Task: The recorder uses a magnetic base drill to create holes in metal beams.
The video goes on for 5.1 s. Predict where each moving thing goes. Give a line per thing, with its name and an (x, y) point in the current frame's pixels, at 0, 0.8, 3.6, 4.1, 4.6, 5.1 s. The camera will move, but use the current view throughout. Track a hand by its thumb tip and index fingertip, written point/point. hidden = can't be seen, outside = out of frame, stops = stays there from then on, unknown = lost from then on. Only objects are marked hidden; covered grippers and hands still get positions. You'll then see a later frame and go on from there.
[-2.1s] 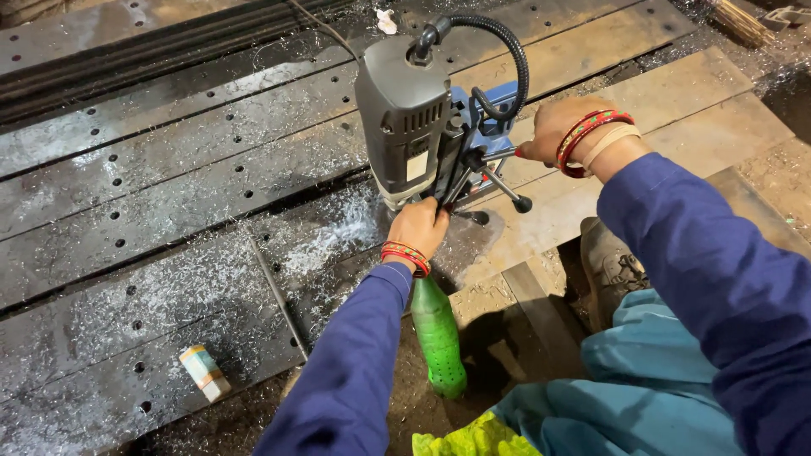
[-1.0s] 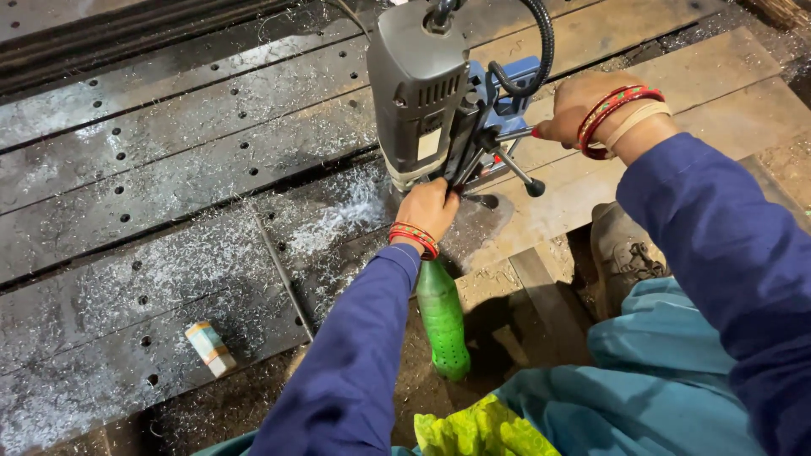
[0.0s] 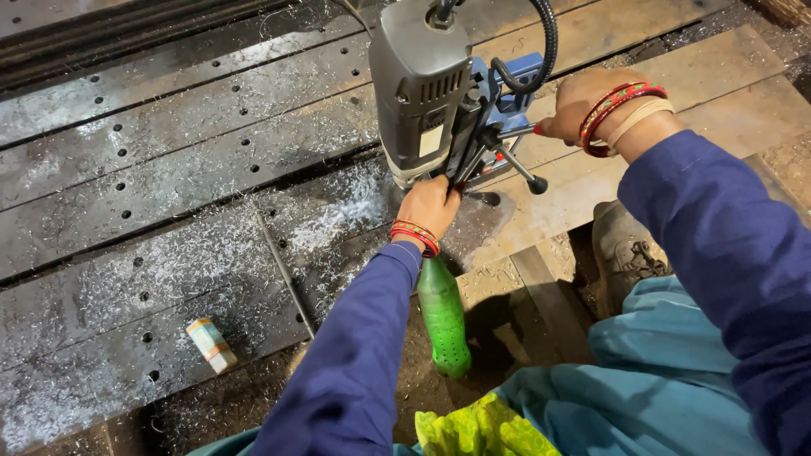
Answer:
green plastic bottle: (442, 314) (442, 314) (442, 314) (442, 314) (442, 314) (440, 297)

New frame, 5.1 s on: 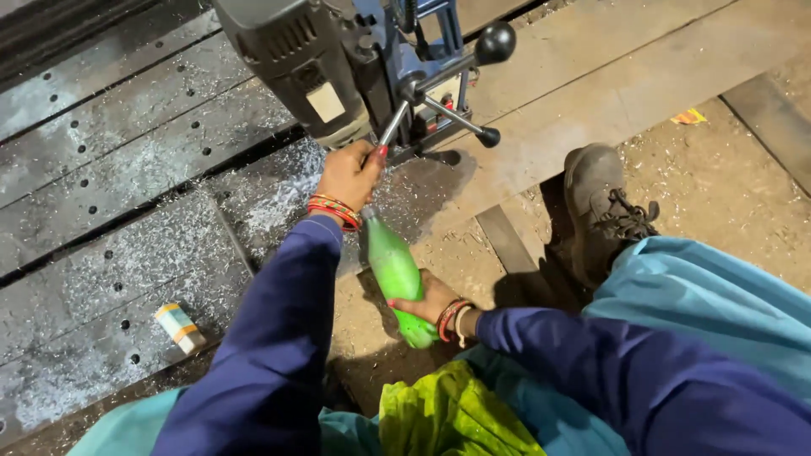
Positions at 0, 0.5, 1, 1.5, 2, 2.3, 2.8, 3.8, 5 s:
green plastic bottle: (398, 279) (399, 274) (398, 273) (399, 276) (399, 278) (398, 279) (397, 280) (418, 278) (418, 278)
right hand: (392, 301)/(414, 279) (392, 282)/(421, 268) (392, 282)/(421, 267) (395, 282)/(421, 274) (394, 283)/(421, 278) (395, 284)/(422, 279) (391, 306)/(425, 281) (454, 43)/(475, 64) (468, 58)/(477, 39)

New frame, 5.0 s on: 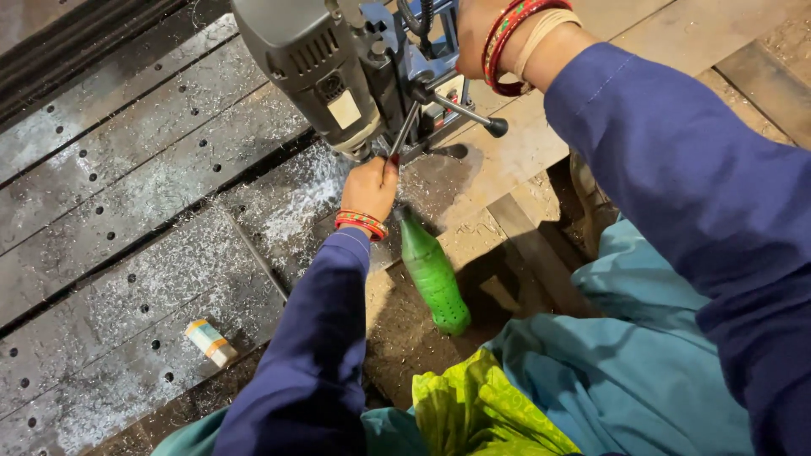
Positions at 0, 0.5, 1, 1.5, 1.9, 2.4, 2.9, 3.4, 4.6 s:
magnetic base drill with feed handles: (361, 73) (361, 72) (362, 70) (363, 72) (359, 74) (356, 72) (344, 64) (353, 75) (307, 62)
left hand: (394, 162)/(383, 173) (394, 161)/(385, 171) (395, 161)/(384, 174) (395, 161)/(383, 176) (394, 161)/(382, 176) (391, 162)/(383, 171) (388, 156)/(388, 161) (383, 163)/(373, 162) (482, 157)/(476, 156)
right hand: (470, 51)/(477, 31) (470, 47)/(479, 31) (470, 47)/(477, 30) (467, 53)/(478, 36) (459, 58)/(476, 35) (453, 60)/(474, 42) (429, 51)/(431, 46) (473, 58)/(507, 67) (629, 17)/(623, 32)

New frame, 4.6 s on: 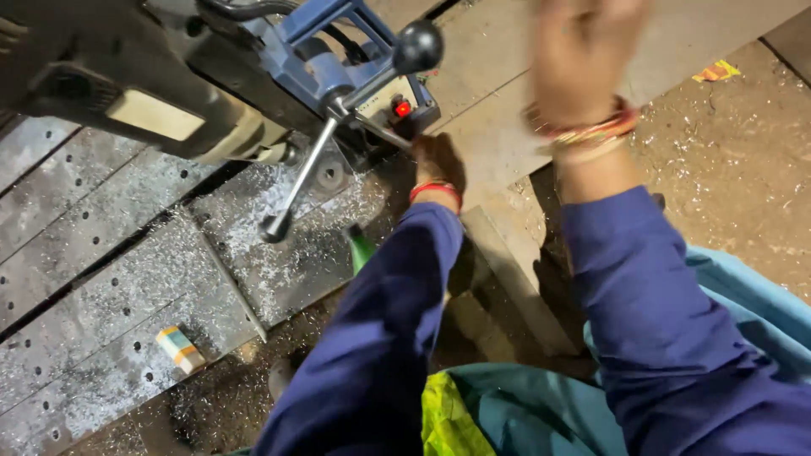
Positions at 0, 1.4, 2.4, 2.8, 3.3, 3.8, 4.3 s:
magnetic base drill with feed handles: (234, 70) (212, 70) (229, 91) (301, 93) (307, 78) (291, 39) (312, 32)
left hand: (451, 152)/(446, 150) (418, 179)/(389, 133) (435, 157)/(431, 159) (478, 280)/(473, 248) (379, 343)/(377, 316) outside (17, 250)/outside
right hand: outside/(547, 10) (413, 96)/(446, 82) (419, 108)/(446, 91) (430, 90)/(459, 73) (431, 87)/(453, 76) (431, 67)/(433, 45) (446, 89)/(473, 69)

